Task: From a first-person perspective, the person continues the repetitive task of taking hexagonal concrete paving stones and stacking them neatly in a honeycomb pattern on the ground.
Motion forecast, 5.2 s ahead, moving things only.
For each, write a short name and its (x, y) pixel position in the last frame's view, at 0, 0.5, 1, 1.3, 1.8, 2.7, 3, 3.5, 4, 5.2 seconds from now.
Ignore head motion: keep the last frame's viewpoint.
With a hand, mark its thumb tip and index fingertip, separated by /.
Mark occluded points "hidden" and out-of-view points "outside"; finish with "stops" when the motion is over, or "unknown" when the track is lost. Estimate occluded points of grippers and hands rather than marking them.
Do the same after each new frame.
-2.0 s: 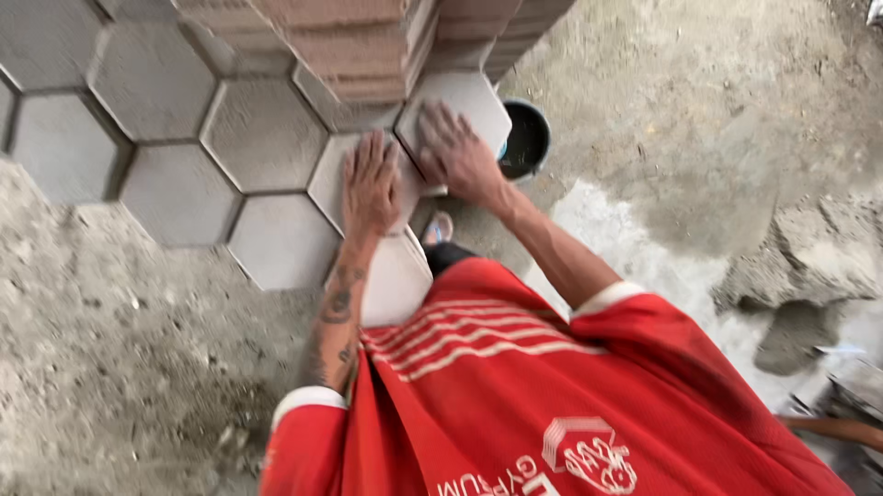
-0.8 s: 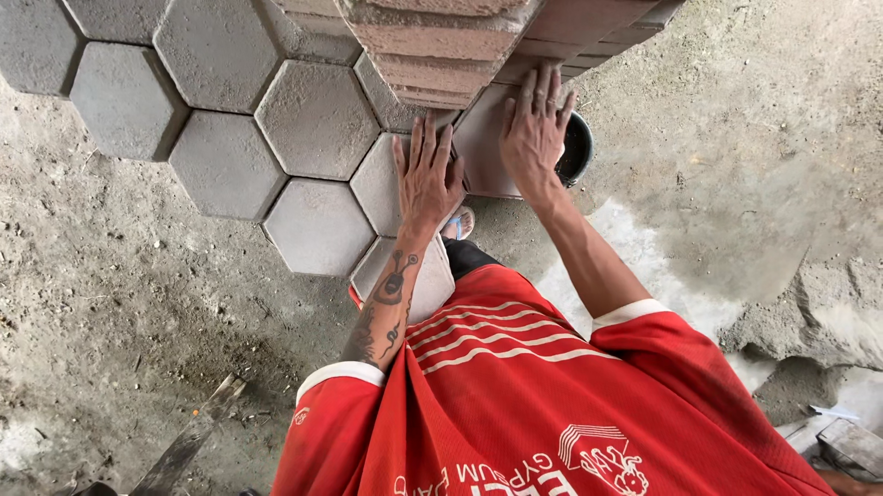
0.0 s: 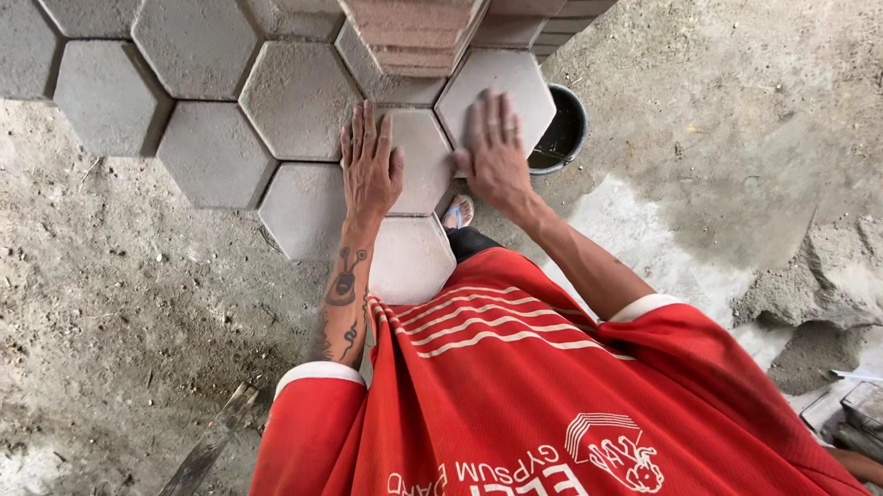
left hand: (400, 148)/(388, 114) (361, 166)/(353, 137) (348, 169)/(336, 139) (341, 177)/(340, 141) (326, 184)/(312, 146) (235, 160)/(240, 96) (227, 143)/(227, 81) (228, 108)/(236, 77) (179, 32)/(188, 7) (226, 56)/(239, 34)
right hand: (454, 148)/(473, 103) (425, 161)/(454, 118) (379, 187)/(421, 160) (370, 196)/(410, 176) (366, 199)/(410, 178) (327, 186)/(368, 178) (333, 179)/(370, 171) (314, 169)/(359, 165) (284, 68)/(334, 61) (307, 72)/(351, 67)

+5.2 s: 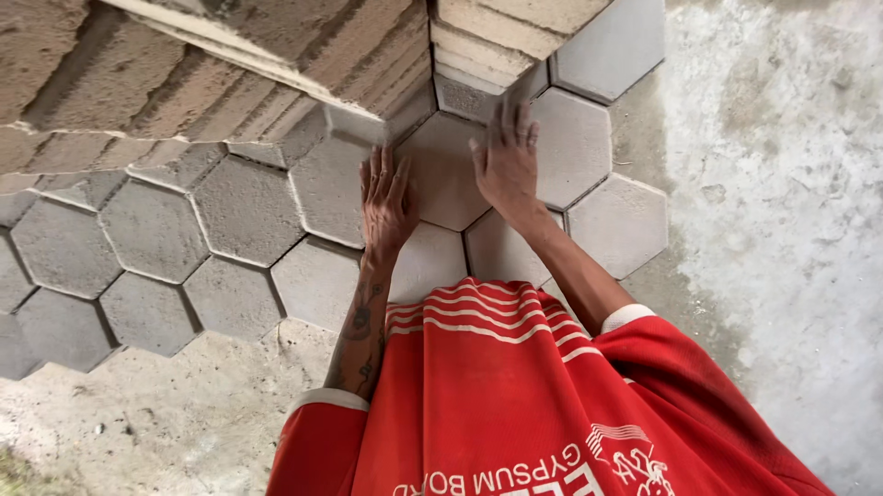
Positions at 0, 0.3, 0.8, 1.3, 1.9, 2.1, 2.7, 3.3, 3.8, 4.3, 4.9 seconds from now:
left hand: (412, 180)/(410, 156) (382, 186)/(374, 164) (368, 186)/(361, 162) (368, 185)/(365, 164) (424, 176)/(427, 156) (413, 178)/(417, 154) (345, 226)/(327, 201) (343, 237)/(338, 217) (349, 276)/(338, 257) (346, 276)/(335, 258) (263, 264)/(258, 240)
right hand: (473, 138)/(495, 106) (405, 137)/(438, 99) (399, 142)/(403, 102) (412, 143)/(414, 112) (451, 138)/(447, 107) (469, 144)/(479, 111) (383, 179)/(380, 142) (409, 244)/(414, 203) (412, 248)/(420, 207) (389, 299)/(409, 245) (371, 259)/(415, 234)

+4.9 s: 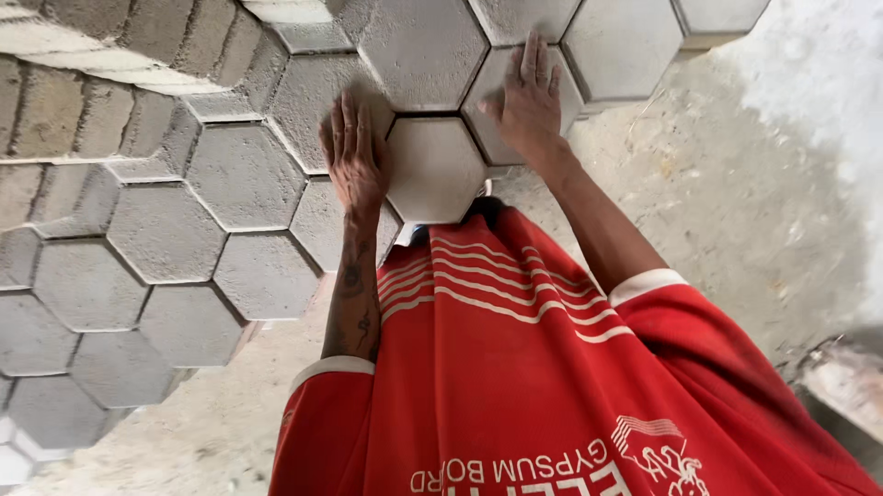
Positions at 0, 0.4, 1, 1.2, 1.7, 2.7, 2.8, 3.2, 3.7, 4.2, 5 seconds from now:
left hand: (375, 132)/(363, 102) (376, 133)/(362, 105) (380, 105)/(366, 82) (378, 103)/(365, 77) (356, 116)/(350, 83) (307, 116)/(289, 93) (309, 108)/(287, 86) (298, 102)/(279, 80) (295, 110)/(277, 79) (297, 121)/(276, 92) (298, 126)/(286, 102)
right hand: (478, 101)/(518, 49) (479, 105)/(514, 54) (449, 84)/(448, 28) (449, 149)/(422, 97) (421, 120)/(383, 87) outside outside (364, 10)/outside (353, 8)/outside (342, 59)/(327, 28) (395, 153)/(379, 109)

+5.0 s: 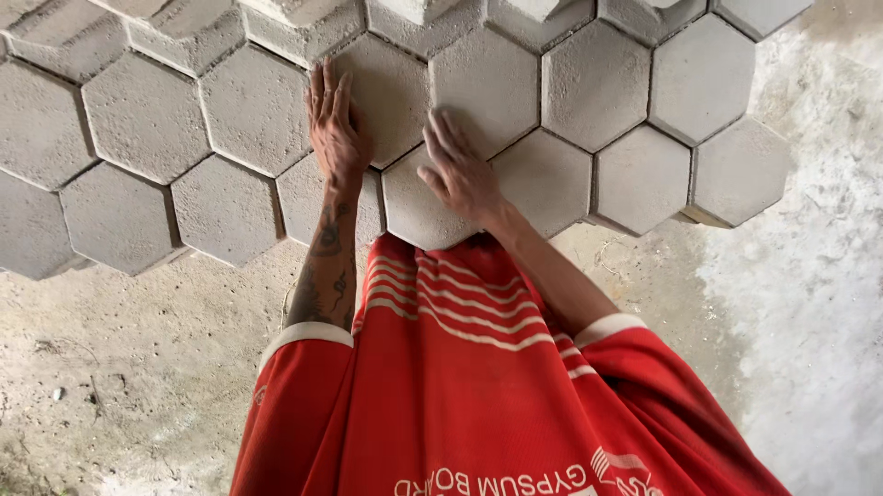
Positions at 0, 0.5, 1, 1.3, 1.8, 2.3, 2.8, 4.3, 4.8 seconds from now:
left hand: (346, 98)/(346, 71) (357, 118)/(341, 73) (354, 160)/(334, 87) (351, 156)/(332, 86) (351, 151)/(333, 81) (346, 145)/(325, 77) (334, 129)/(319, 73) (304, 124)/(292, 72) (313, 115)/(299, 68)
right hand: (421, 170)/(426, 124) (415, 184)/(434, 144) (395, 135)/(428, 97) (389, 93)/(420, 51) (389, 154)/(416, 111) (411, 81)/(461, 43) (384, 134)/(417, 92) (393, 81)/(433, 41) (365, 166)/(404, 128)

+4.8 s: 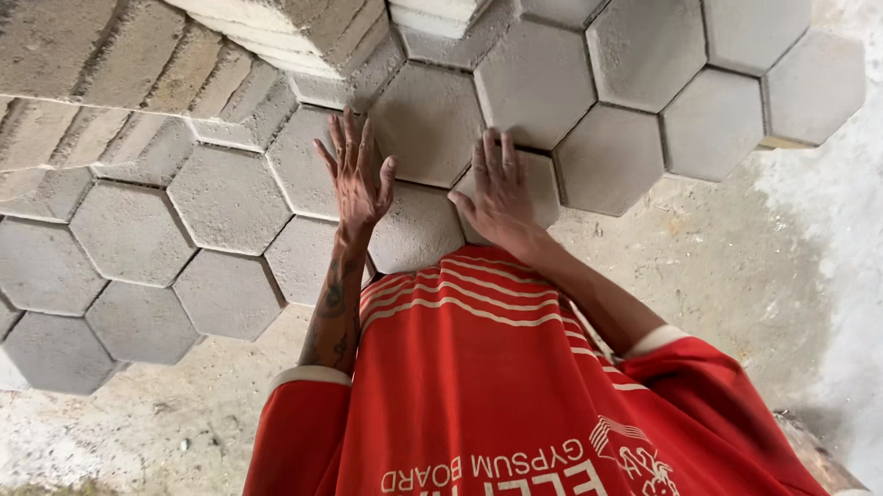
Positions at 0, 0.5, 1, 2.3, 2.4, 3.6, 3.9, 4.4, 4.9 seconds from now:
left hand: (395, 160)/(370, 119) (367, 147)/(332, 110) (366, 145)/(330, 111) (334, 214)/(306, 189) (335, 215)/(310, 191) (318, 221)/(294, 200) (314, 224)/(304, 200) (281, 177)/(262, 148) (276, 172)/(256, 144)
right hand: (451, 192)/(477, 144) (422, 69)/(472, 24) (366, 84)/(386, 34) (400, 214)/(379, 164) (417, 189)/(418, 146) (374, 218)/(380, 183) (372, 226)/(364, 190) (373, 96)/(391, 51) (360, 92)/(384, 54)

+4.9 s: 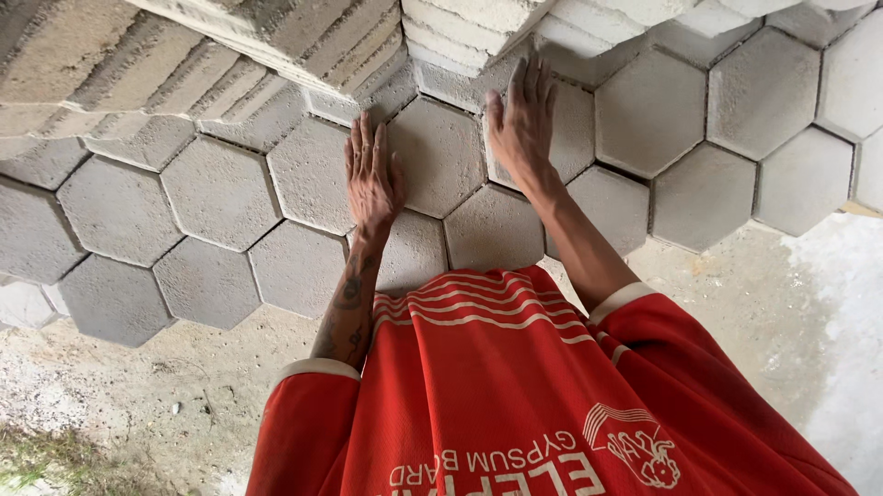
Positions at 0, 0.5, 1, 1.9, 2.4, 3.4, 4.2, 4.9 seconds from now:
left hand: (395, 155)/(381, 124) (390, 155)/(378, 124) (416, 158)/(407, 125) (435, 153)/(430, 120) (409, 203)/(405, 179) (395, 253)/(394, 234) (388, 203)/(381, 160) (307, 167)/(297, 136)
right hand: (492, 91)/(523, 57) (470, 97)/(511, 56) (462, 151)/(488, 94) (469, 105)/(510, 55) (484, 186)/(502, 152) (462, 227)/(489, 189) (455, 194)/(485, 168) (377, 145)/(396, 112)

